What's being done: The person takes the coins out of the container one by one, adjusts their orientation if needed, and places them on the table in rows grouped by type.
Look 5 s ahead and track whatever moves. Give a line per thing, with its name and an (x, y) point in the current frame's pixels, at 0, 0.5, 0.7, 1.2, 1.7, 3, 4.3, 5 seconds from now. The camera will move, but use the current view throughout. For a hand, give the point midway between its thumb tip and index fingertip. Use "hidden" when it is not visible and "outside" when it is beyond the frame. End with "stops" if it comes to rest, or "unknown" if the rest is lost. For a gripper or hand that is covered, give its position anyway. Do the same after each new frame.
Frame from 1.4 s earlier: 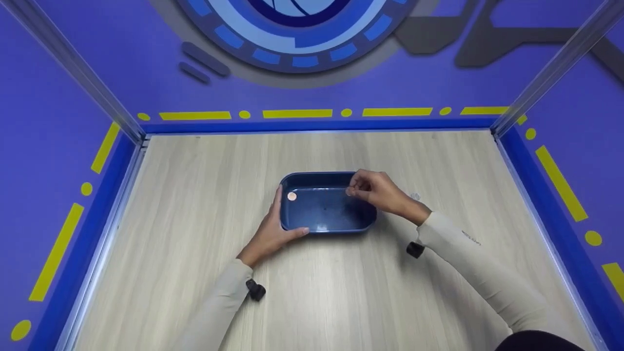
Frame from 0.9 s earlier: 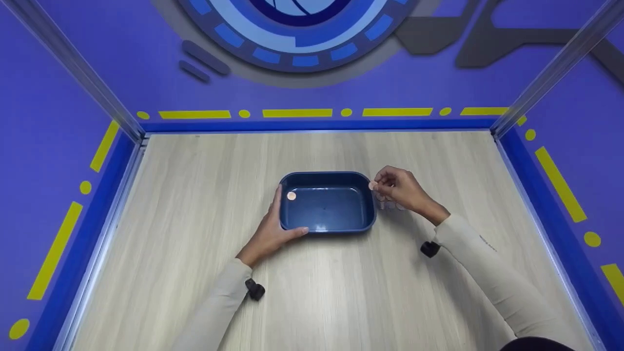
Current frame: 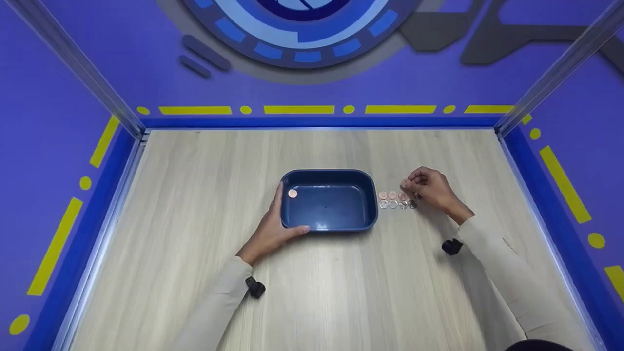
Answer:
copper coin: (404, 185) (409, 191) (412, 194) (413, 196) (412, 195) hidden (411, 196) (411, 196)
right hand: (409, 187) (413, 194) (416, 197) (417, 199) (416, 197) (349, 187) (305, 196) (300, 200)

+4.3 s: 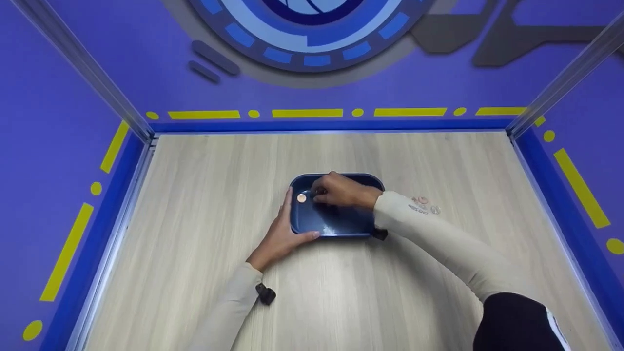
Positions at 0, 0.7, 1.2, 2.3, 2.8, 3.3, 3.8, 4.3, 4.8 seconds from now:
copper coin: (301, 198) (301, 198) (301, 200) hidden hidden (354, 195) (384, 194) (405, 199) (423, 201)
right hand: (315, 201) (309, 204) (306, 206) (304, 208) (324, 203) (359, 198) (386, 197) (411, 200) (426, 204)

